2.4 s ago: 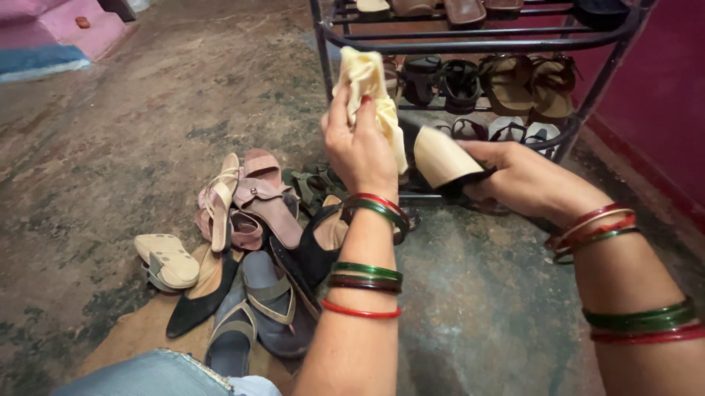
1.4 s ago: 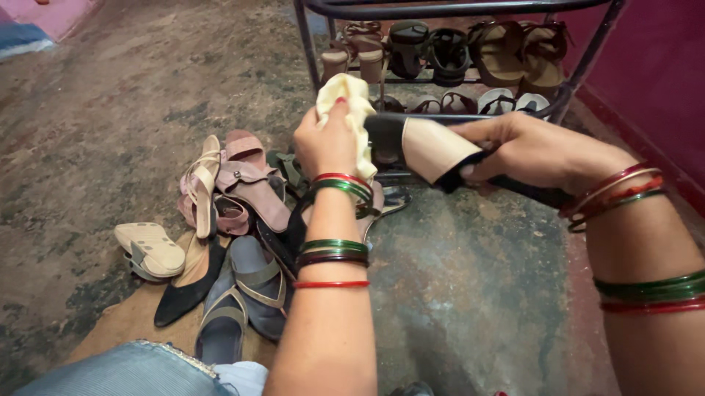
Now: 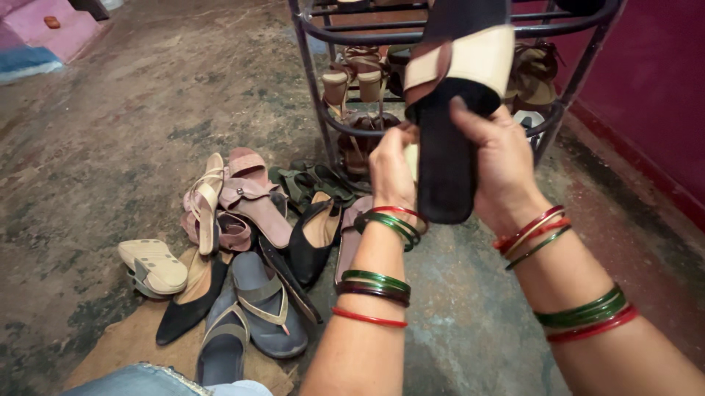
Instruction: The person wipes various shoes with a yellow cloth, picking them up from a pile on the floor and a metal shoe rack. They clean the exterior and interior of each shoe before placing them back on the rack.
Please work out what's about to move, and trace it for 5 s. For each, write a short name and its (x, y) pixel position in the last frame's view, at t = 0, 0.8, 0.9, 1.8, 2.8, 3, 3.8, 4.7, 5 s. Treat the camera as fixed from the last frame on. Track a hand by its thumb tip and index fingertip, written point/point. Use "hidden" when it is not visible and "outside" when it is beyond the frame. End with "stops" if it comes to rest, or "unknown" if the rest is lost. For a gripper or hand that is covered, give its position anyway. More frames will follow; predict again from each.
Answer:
yellow cloth: (412, 160) (461, 155) (470, 141) (424, 142) (409, 181) (430, 138) (415, 144) (484, 94) (436, 109)
black slide sandal with cream and brown strap: (454, 101) (404, 117) (381, 122) (375, 127) (376, 122) (410, 134) (398, 127) (446, 163) (435, 170)
left hand: (411, 119)/(421, 114) (376, 120)/(382, 104) (375, 119)/(374, 111) (379, 112)/(361, 102) (351, 110)/(376, 102) (362, 105)/(413, 97) (352, 97)/(402, 94) (434, 108)/(466, 135) (424, 107)/(451, 128)
right hand: (456, 103)/(449, 96) (452, 115)/(456, 118) (469, 106)/(494, 85) (407, 158)/(404, 127) (395, 194)/(384, 169) (411, 151)/(413, 134) (368, 172)/(411, 63) (475, 100)/(489, 62) (460, 126)/(453, 87)

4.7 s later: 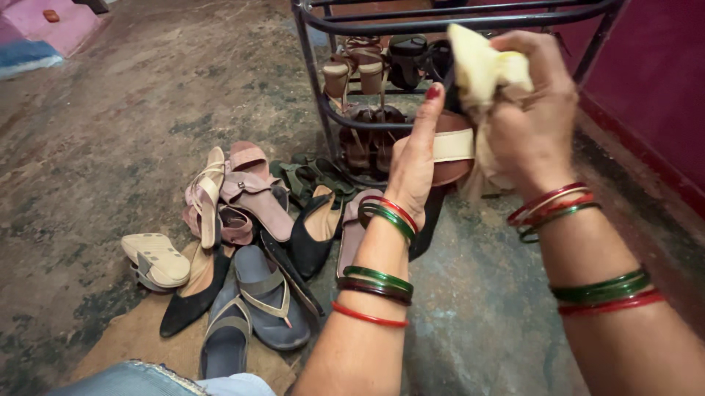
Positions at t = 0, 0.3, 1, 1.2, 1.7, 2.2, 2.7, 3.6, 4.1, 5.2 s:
yellow cloth: (485, 82) (435, 98) (503, 100) (518, 99) (490, 46) (458, 175) (486, 168) (456, 228) (422, 138) (439, 196)
black slide sandal with cream and brown strap: (446, 154) (435, 161) (448, 164) (450, 162) (455, 168) (421, 163) (456, 161) (391, 153) (374, 160) (367, 156)
left hand: (433, 97)/(467, 126) (423, 97)/(451, 118) (435, 106)/(469, 139) (426, 104)/(467, 130) (425, 106)/(439, 121) (386, 107)/(390, 117) (446, 139)/(442, 104) (367, 124)/(354, 113) (348, 139)/(323, 133) (349, 132)/(351, 127)
right hand: (475, 89)/(490, 50) (459, 115)/(453, 75) (497, 76)/(509, 49) (527, 85)/(535, 54) (527, 47)/(470, 57) (454, 89)/(425, 103) (500, 79)/(463, 89) (395, 166)/(391, 180) (398, 167)/(404, 139) (425, 159)/(415, 155)

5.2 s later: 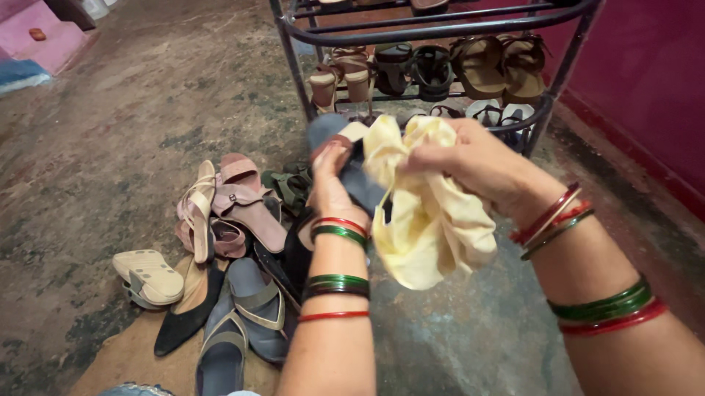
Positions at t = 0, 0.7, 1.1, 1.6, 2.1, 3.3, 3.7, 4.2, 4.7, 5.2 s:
yellow cloth: (427, 204) (430, 224) (397, 151) (421, 260) (425, 267) (444, 269) (454, 259) (446, 269) (447, 198) (450, 205)
black slide sandal with cream and brown strap: (355, 165) (356, 163) (357, 133) (377, 128) (386, 131) (417, 125) (423, 117) (391, 112) (367, 138) (418, 166)
left hand: (336, 143)/(338, 137) (311, 116)/(346, 117) (303, 104)/(352, 98) (338, 95)/(374, 95) (353, 96)/(383, 94) (358, 80)/(416, 94) (361, 73)/(414, 59) (327, 70)/(378, 81) (348, 64)/(369, 70) (423, 85)/(449, 105)
right hand: (411, 167)/(401, 164) (400, 150)/(416, 134) (363, 200)/(357, 155) (378, 189)/(371, 153) (346, 210)/(367, 144) (365, 163)/(384, 112) (364, 154)/(376, 117) (360, 149)/(376, 132) (432, 93)/(441, 60) (455, 87)/(453, 77)

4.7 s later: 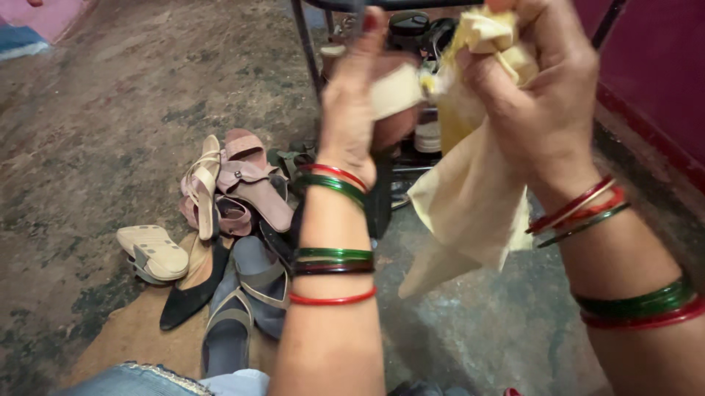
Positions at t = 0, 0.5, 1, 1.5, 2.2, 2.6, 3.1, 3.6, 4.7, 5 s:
yellow cloth: (474, 176) (474, 185) (485, 196) (494, 199) (506, 176) (520, 175) (504, 178) (466, 210) (438, 228) (473, 283)
black slide sandal with cream and brown strap: (388, 110) (440, 142) (450, 145) (457, 144) (465, 139) (452, 132) (424, 98) (364, 98) (355, 78) (359, 91)
left hand: (373, 22)/(392, 35) (455, 50)/(477, 77) (476, 61)/(487, 84) (472, 75)/(482, 84) (496, 93)/(491, 95) (438, 69)/(458, 86) (361, 43)/(381, 38) (282, 57)/(301, 48) (273, 51)/(293, 45) (279, 56)/(298, 50)
right hand: (466, 57)/(480, 19) (488, 55)/(488, 42) (484, 62)/(470, 38) (479, 61)/(466, 62) (514, 47)/(507, 19) (534, 54)/(516, 41) (473, 66)/(474, 42) (449, 130)/(450, 130) (426, 164)/(427, 158) (431, 154)/(421, 135)

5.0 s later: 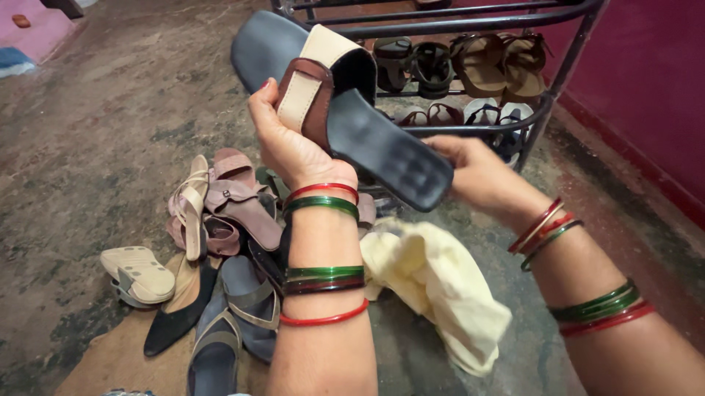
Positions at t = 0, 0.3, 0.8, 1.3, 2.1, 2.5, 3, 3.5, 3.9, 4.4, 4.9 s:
black slide sandal with cream and brown strap: (342, 112) (382, 140) (417, 176) (421, 167) (435, 138) (447, 101) (460, 93) outside outside outside outside
left hand: (264, 82)/(283, 76) (321, 100)/(339, 102) (394, 142)/(401, 138) (402, 144)/(398, 138) (425, 131)/(404, 111) (431, 104)/(423, 78) (444, 96)/(436, 62) outside outside outside outside
right hand: (412, 170)/(403, 152) (439, 117)/(421, 121) (416, 170)/(416, 170) (421, 162)/(421, 159) (436, 138)/(434, 130) (446, 114)/(443, 82) (461, 108)/(457, 70) outside outside outside outside

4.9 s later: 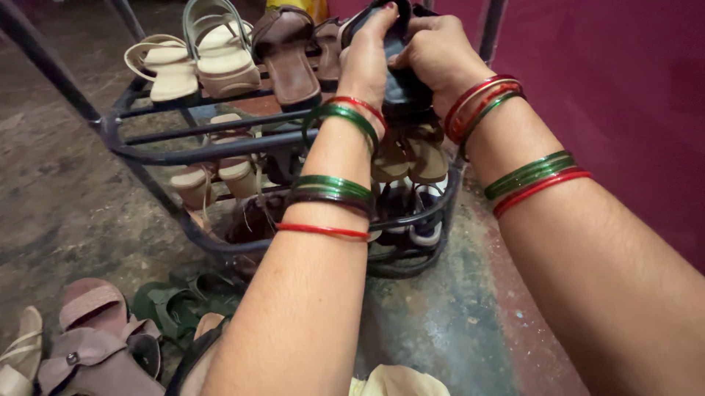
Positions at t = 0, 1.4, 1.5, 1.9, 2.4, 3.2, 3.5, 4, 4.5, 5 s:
black slide sandal with cream and brown strap: (397, 55) (381, 51) (382, 54) (382, 59) (385, 67) (385, 36) (387, 44) (389, 44) (396, 49) (392, 39)
dark slide sandal: hidden hidden hidden hidden hidden (431, 26) (437, 33) (439, 28) (445, 33) (443, 25)
left hand: (385, 10)/(396, 25) (348, 74)/(347, 26) (344, 71)/(338, 28) (350, 83)/(324, 56) (347, 70)/(335, 60) (398, 45)/(361, 38) (436, 83)/(383, 52) (435, 94)/(393, 66) (439, 97)/(395, 65) (362, 86)/(330, 79)
right hand: (393, 53)/(379, 35) (394, 40)/(399, 46) (393, 39)/(401, 47) (394, 45)/(397, 52) (397, 45)/(396, 55) (425, 50)/(412, 30) (449, 65)/(447, 40) (429, 82)/(448, 54) (436, 80)/(438, 60) (383, 95)/(402, 51)

